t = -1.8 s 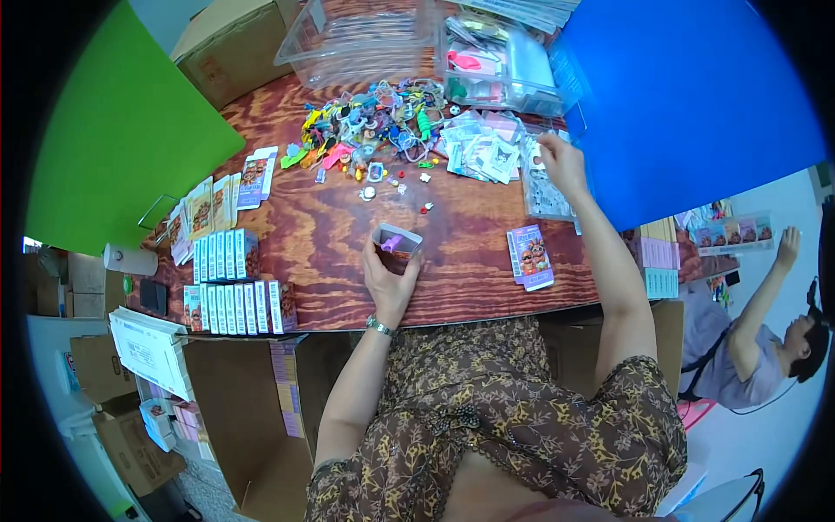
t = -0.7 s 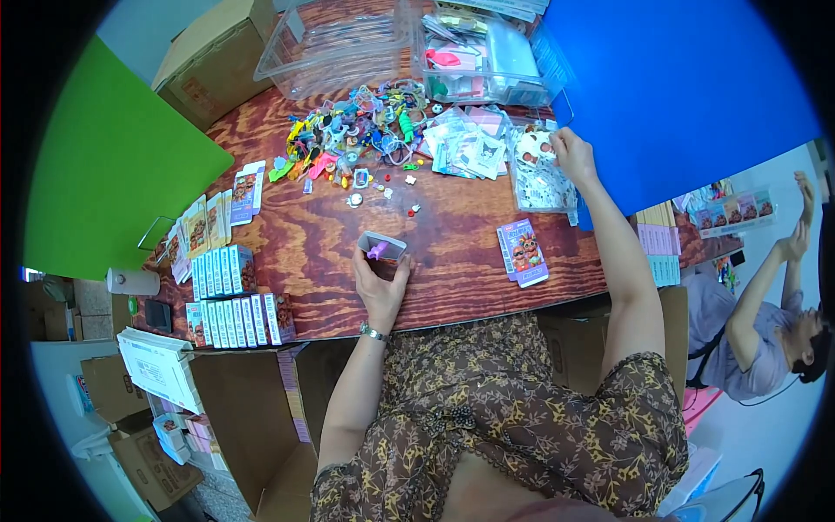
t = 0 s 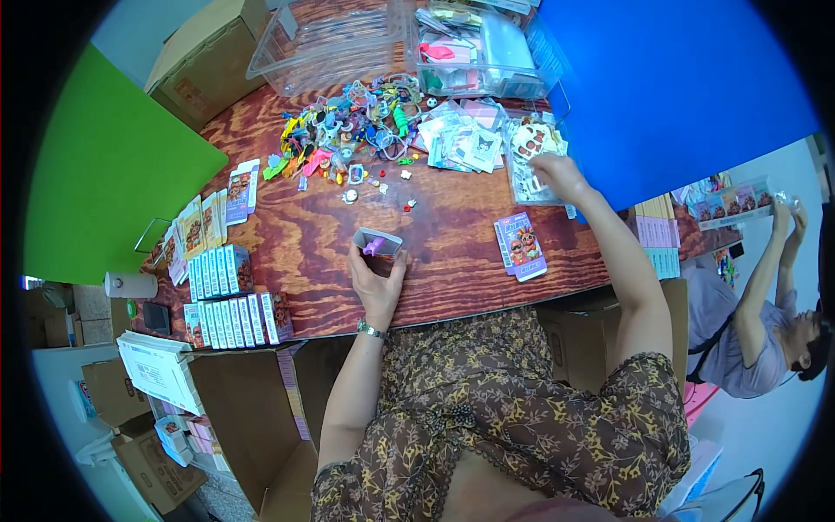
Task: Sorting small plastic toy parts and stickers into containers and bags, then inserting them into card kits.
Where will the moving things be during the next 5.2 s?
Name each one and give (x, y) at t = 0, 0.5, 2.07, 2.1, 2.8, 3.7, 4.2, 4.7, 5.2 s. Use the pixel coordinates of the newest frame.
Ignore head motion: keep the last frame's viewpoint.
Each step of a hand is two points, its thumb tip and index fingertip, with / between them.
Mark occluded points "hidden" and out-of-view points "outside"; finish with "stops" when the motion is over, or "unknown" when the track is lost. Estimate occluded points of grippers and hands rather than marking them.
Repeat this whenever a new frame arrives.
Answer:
left hand: (401, 256)/(357, 236) (401, 256)/(357, 237) (407, 254)/(361, 231) (406, 254)/(360, 231) (410, 255)/(356, 234) (408, 256)/(354, 244) (408, 262)/(362, 247) (374, 278)/(371, 265) (377, 275)/(371, 266)
right hand: (534, 172)/(529, 160) (530, 200)/(530, 186) (393, 228)/(386, 222) (394, 231)/(386, 225) (394, 242)/(385, 237) (411, 252)/(406, 234) (404, 257)/(399, 243) (407, 259)/(395, 254) (398, 260)/(391, 256)

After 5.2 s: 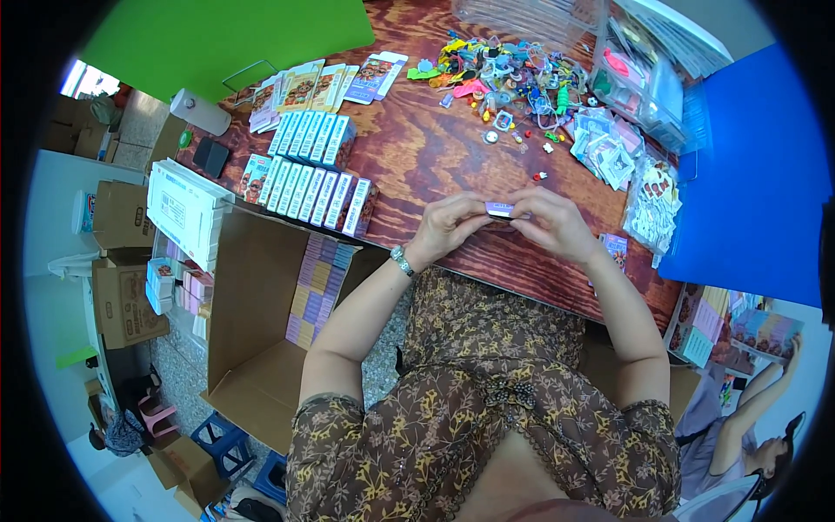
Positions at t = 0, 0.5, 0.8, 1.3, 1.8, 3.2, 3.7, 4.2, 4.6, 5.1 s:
purple printed card box: (500, 210) (497, 209) (498, 213) (498, 214) (394, 217) (385, 210) stops
purple printed card box: (612, 254) (612, 254) (612, 254) (612, 254) (612, 254) (537, 211) (536, 205) (531, 195) (522, 193) (506, 188)
clear sticker packet: hidden hidden hidden hidden hidden hidden (618, 153) (559, 182) (523, 185) (504, 190)
left hand: (486, 219)/(486, 209) (484, 220)/(481, 198) (487, 219)/(491, 203) (486, 223)/(491, 213) (388, 204)/(394, 189) (529, 230)/(515, 183) (527, 227)/(512, 179) (522, 220)/(507, 172) (514, 218)/(496, 173) (510, 214)/(478, 170)
right hand: (519, 218)/(517, 210) (514, 218)/(507, 208) (517, 226)/(504, 217) (521, 226)/(516, 215) (600, 245)/(593, 209) (610, 185)/(625, 136) (627, 156)/(633, 144) (590, 187)/(590, 172) (537, 197)/(538, 189) (547, 125)/(552, 116)

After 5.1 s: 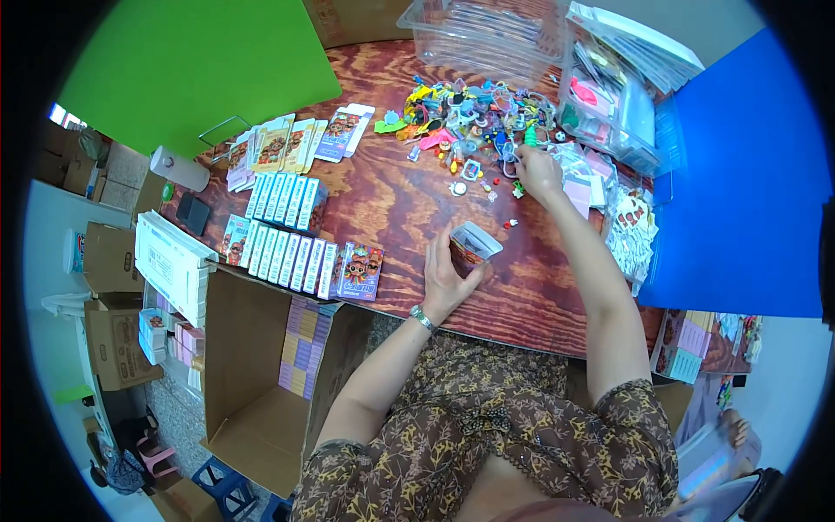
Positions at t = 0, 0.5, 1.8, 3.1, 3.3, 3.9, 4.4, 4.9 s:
purple printed card box: (472, 247) (478, 249) (476, 244) (489, 250) (492, 248) (479, 254) stops
small blue trinket: hidden hidden (487, 177) (489, 243) (494, 237) hidden hidden hidden
left hand: (483, 263)/(448, 223) (485, 267)/(452, 223) (485, 263)/(453, 222) (491, 268)/(467, 222) (495, 267)/(469, 222) (491, 270)/(458, 227) stops
right hand: (517, 165)/(521, 155) (526, 136)/(521, 126) (488, 188)/(485, 165) (498, 240)/(489, 224) (495, 239)/(489, 219) (630, 213)/(635, 210) (620, 218)/(630, 217) (602, 254)/(605, 242)

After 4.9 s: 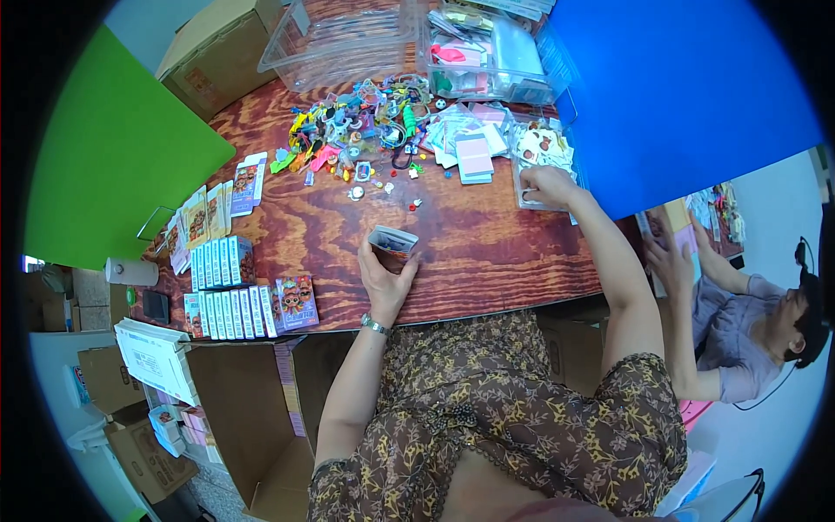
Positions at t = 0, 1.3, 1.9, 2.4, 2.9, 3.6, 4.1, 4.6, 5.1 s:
purple printed card box: (393, 247) (395, 245) (395, 245) (396, 244) (397, 242) (409, 232) (395, 240) stops
small clear bag: hidden hidden hidden hidden (529, 184) (474, 195) hidden hidden hidden
right hand: (528, 197)/(527, 186) (533, 194)/(529, 185) (523, 182)/(524, 174) (535, 167)/(536, 171) (529, 181)/(529, 176) (472, 187)/(472, 188) (408, 242)/(389, 231) (412, 241)/(397, 230) (422, 245)/(411, 231)

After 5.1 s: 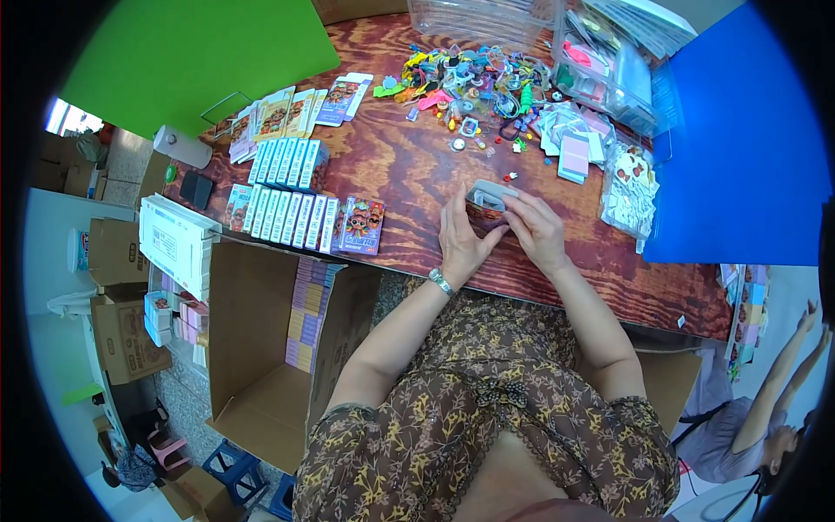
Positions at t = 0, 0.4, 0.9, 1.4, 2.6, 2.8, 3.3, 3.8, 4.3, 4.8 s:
purple printed card box: (363, 226) (363, 226) (363, 226) (363, 226) (363, 226) (363, 226) (363, 226) (363, 226) (363, 226) (347, 216)
purple printed card box: (489, 204) (491, 211) (487, 211) (482, 210) (486, 216) (490, 218) (491, 222) (428, 211) (368, 229) (370, 225)
left hand: (496, 227)/(459, 184) (475, 228)/(480, 211) (475, 221)/(475, 208) (473, 220)/(465, 205) (475, 215)/(484, 205) (477, 228)/(486, 216) (476, 238)/(487, 223) (426, 215)/(429, 194) (328, 212)/(317, 194) (370, 238)/(347, 204)
right hand: (507, 217)/(505, 199) (512, 217)/(501, 204) (508, 213)/(502, 204) (498, 218)/(494, 207) (501, 223)/(496, 217) (503, 230)/(496, 219) (508, 230)/(496, 212) (461, 232)/(454, 204) (382, 241)/(385, 202) (382, 236)/(382, 195)

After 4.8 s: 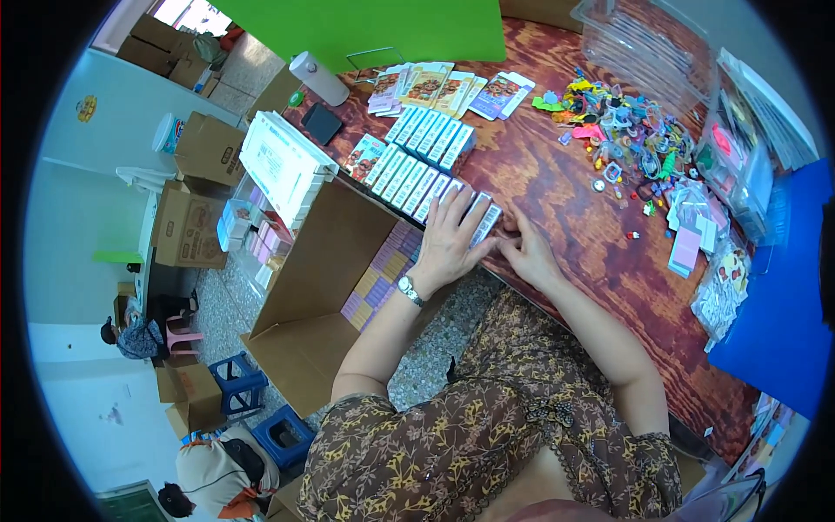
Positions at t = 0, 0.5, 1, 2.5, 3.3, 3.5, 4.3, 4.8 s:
purple printed card box: (475, 210) (478, 221) (512, 224) (510, 175) stops
purple printed card box: (487, 224) (488, 233) (524, 236) (523, 186) stops
row of purple card boxes: (445, 197) (451, 201) (479, 210) (477, 155) stops
stack of flat purple cartons: (501, 95) (501, 95) (501, 95) (504, 101) (517, 103) (515, 99) (518, 94) (518, 94)
stack of flat yellow cartons: (441, 87) (441, 87) (441, 87) (450, 88) (442, 81) (434, 91) (435, 90) (525, 78)
left hand: (490, 240)/(482, 201) (458, 223)/(431, 193) (479, 224)/(462, 185) (468, 127)/(432, 80) (457, 105)/(456, 73) (425, 81)/(421, 60) (421, 79)/(414, 67) (542, 118)/(542, 86)
right hand: (498, 242)/(511, 202) (491, 242)/(508, 208) (518, 231)/(531, 205) (509, 137)/(508, 118) (521, 140)/(519, 119) (516, 126)/(514, 110) (460, 92)/(475, 81) (555, 70)/(551, 64)

